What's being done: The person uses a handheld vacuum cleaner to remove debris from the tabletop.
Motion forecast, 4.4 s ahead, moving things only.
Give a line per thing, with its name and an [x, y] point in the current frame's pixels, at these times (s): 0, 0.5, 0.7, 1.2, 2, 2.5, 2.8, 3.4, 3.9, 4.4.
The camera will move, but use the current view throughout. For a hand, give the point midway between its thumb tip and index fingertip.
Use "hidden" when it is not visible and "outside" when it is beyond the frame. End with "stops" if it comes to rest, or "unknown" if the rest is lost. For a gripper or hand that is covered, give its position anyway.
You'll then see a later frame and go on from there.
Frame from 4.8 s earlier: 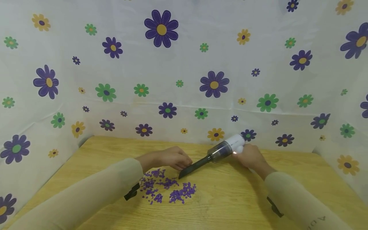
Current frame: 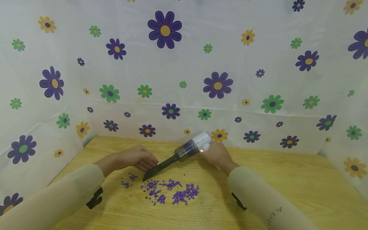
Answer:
white handheld vacuum cleaner with black nozzle: [187, 149] [182, 150] [179, 151] [173, 150] [156, 153] [137, 162] [159, 152] [176, 151] [168, 152] [186, 148]
left hand: [152, 157] [147, 158] [146, 158] [139, 156] [121, 160] [107, 169] [124, 161] [143, 164] [135, 162] [148, 166]
right hand: [197, 151] [192, 152] [190, 152] [185, 151] [170, 152] [154, 160] [173, 150] [188, 148] [181, 149] [197, 147]

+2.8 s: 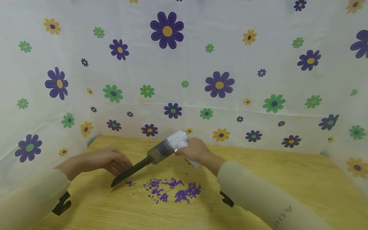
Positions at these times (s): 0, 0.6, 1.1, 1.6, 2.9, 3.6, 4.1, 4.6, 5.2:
white handheld vacuum cleaner with black nozzle: [161, 151] [178, 150] [170, 151] [188, 147] [248, 160] [251, 165] [250, 165] [244, 164] [238, 163]
left hand: [127, 160] [146, 163] [138, 160] [150, 165] [205, 174] [210, 176] [208, 179] [202, 179] [197, 179]
right hand: [175, 149] [190, 147] [183, 148] [199, 147] [257, 160] [260, 167] [260, 168] [253, 167] [247, 166]

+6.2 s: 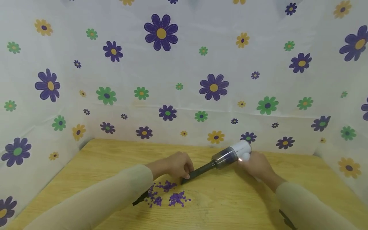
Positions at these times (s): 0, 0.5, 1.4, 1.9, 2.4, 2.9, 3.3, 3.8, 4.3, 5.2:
white handheld vacuum cleaner with black nozzle: [225, 158] [224, 154] [213, 158] [211, 159] [206, 158] [200, 157] [195, 157] [189, 157] [179, 158] [216, 157]
left hand: [185, 172] [185, 168] [174, 176] [173, 179] [167, 177] [160, 176] [157, 175] [150, 175] [140, 177] [177, 176]
right hand: [234, 161] [233, 159] [223, 159] [220, 160] [216, 159] [209, 159] [206, 158] [200, 157] [190, 158] [225, 159]

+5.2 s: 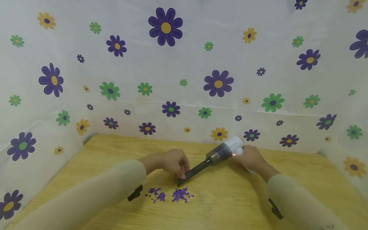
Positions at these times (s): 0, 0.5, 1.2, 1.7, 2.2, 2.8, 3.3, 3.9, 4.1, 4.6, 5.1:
white handheld vacuum cleaner with black nozzle: [219, 154] [237, 161] [233, 161] [229, 160] [225, 159] [222, 159] [217, 160] [209, 160] [206, 160] [201, 159] [195, 158]
left hand: [180, 172] [199, 180] [195, 181] [191, 179] [187, 179] [184, 180] [180, 183] [171, 183] [168, 183] [162, 182] [156, 179]
right hand: [227, 156] [245, 160] [240, 160] [236, 160] [232, 159] [229, 159] [225, 159] [218, 160] [216, 159] [211, 159] [206, 158]

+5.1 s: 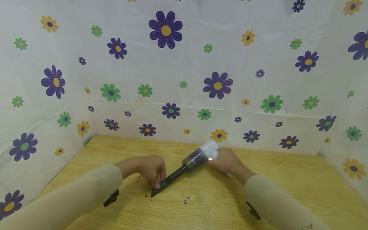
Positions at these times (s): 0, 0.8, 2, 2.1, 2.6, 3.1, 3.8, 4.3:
white handheld vacuum cleaner with black nozzle: [195, 160] [193, 157] [182, 156] [183, 156] [210, 154] [232, 159] [230, 162] [223, 164]
left hand: [155, 180] [154, 175] [144, 172] [145, 173] [170, 173] [194, 179] [193, 184] [187, 187]
right hand: [205, 159] [204, 159] [194, 157] [195, 157] [219, 155] [240, 158] [237, 161] [231, 162]

